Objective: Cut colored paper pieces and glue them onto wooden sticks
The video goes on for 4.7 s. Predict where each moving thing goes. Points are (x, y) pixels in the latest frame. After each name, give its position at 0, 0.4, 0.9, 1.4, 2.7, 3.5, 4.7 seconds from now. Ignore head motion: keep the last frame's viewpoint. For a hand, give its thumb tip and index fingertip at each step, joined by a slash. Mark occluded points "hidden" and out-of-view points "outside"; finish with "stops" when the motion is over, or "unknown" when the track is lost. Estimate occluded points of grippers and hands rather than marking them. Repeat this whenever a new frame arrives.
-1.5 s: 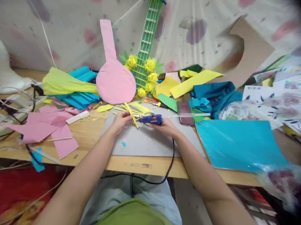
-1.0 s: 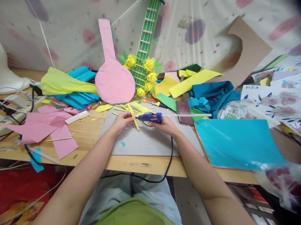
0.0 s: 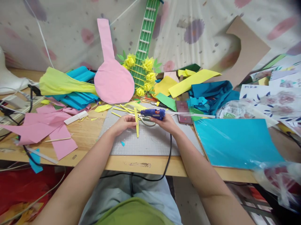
blue hot glue gun: (155, 114) (156, 112) (167, 107) (165, 109) stops
yellow paper strip wrapped on a stick: (137, 121) (138, 123) (136, 119) (128, 110) (126, 109) (127, 109) (128, 110)
left hand: (139, 124)/(138, 122) (138, 126)/(138, 124) (137, 121)/(137, 118) (130, 112)/(128, 110) (130, 110)/(128, 109) (130, 109)/(127, 110) (132, 110)/(129, 112)
right hand: (151, 119)/(150, 117) (151, 117)/(152, 116) (161, 109)/(163, 111) (161, 112)/(164, 111) (136, 116)/(137, 108) (135, 116)/(136, 108) (136, 117)/(135, 118)

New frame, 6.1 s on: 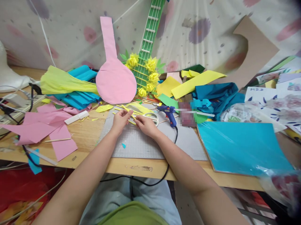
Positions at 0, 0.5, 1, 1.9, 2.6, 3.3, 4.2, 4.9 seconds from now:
yellow paper strip wrapped on a stick: (129, 113) (130, 114) (130, 113) (128, 113) (128, 113) (128, 113) (128, 113) (124, 110)
left hand: (133, 111)/(130, 115) (137, 115)/(132, 118) (133, 111)/(129, 115) (127, 107)/(126, 112) (123, 107)/(122, 111) (126, 107)/(123, 112) (132, 111)/(129, 116) (131, 110)/(128, 114)
right hand: (135, 121)/(136, 124) (135, 120)/(134, 124) (134, 121)/(135, 125) (133, 121)/(134, 125) (135, 121)/(135, 123) (136, 121)/(137, 126) (135, 121)/(136, 125) (143, 115)/(144, 118)

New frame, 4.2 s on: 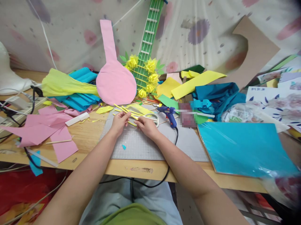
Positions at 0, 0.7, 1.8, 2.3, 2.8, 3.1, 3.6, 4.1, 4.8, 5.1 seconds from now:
white-handled scissors: (148, 117) (143, 118) (144, 119) (143, 118) (141, 119) (140, 119) (140, 120) (144, 118) (140, 121) (143, 119)
yellow paper strip wrapped on a stick: (128, 114) (124, 112) (123, 112) (122, 111) (127, 113) (127, 113) (128, 113) (131, 114) stops
left hand: (132, 112)/(129, 117) (131, 111)/(128, 115) (126, 110)/(126, 113) (125, 110)/(124, 112) (126, 113)/(127, 111) (128, 114)/(129, 112) (128, 114)/(130, 111) (126, 111)/(127, 112) stops
right hand: (135, 122)/(136, 126) (143, 116)/(144, 119) (154, 120)/(154, 120) (151, 122)/(149, 117) (143, 123)/(145, 116) (139, 124)/(143, 119) (137, 125)/(143, 123) (141, 122)/(146, 121) (137, 125)/(144, 124) (140, 123)/(146, 122)

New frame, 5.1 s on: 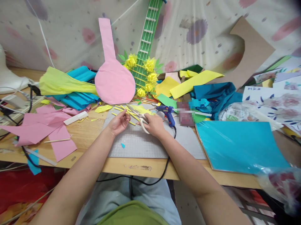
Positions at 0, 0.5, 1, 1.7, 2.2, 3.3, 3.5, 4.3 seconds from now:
yellow paper strip wrapped on a stick: (130, 113) (129, 113) (131, 114) (131, 112) (129, 112) (121, 109) (124, 108) (138, 116)
left hand: (125, 110)/(127, 112) (126, 112)/(128, 112) (126, 111)/(128, 112) (127, 114)/(130, 109) (127, 112)/(127, 111) (134, 118)/(128, 113) (136, 121)/(132, 114) (139, 120)/(141, 117)
right hand: (138, 121)/(145, 120) (137, 124)/(143, 122) (138, 122)/(144, 120) (137, 123)/(143, 122) (142, 120)/(148, 120) (146, 120)/(147, 116) (145, 117)/(145, 114) (141, 118)/(144, 119)

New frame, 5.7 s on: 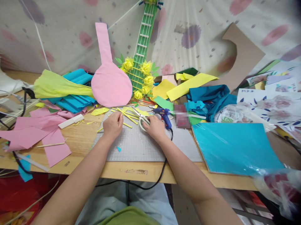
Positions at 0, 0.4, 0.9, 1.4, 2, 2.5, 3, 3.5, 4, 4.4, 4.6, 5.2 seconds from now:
bunch of yellow paper-wrapped sticks: (129, 115) (129, 115) (132, 117) (128, 114) (122, 106) (119, 113) (116, 118) (113, 121) stops
left hand: (121, 116)/(122, 118) (128, 119)/(129, 113) (123, 124)/(133, 118) (130, 114)/(128, 114) (129, 105)/(126, 103) unknown

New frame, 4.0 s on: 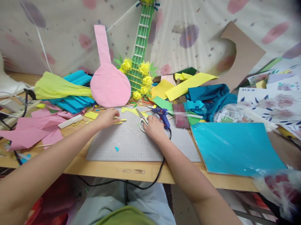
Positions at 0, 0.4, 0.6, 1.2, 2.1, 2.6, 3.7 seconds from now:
bunch of yellow paper-wrapped sticks: (117, 122) (117, 122) (117, 122) (117, 122) (98, 124) (99, 126) (112, 123)
left hand: (120, 120)/(118, 118) (124, 114)/(124, 115) (122, 107)/(122, 107) (120, 113)/(120, 113) (122, 120)/(120, 121) (126, 121)/(124, 122) (116, 113)/(113, 111)
right hand: (144, 124)/(149, 120) (144, 124)/(149, 120) (144, 124)/(148, 120) (144, 124)/(148, 120) (144, 124)/(148, 120) (144, 124)/(148, 121) (144, 121)/(146, 114)

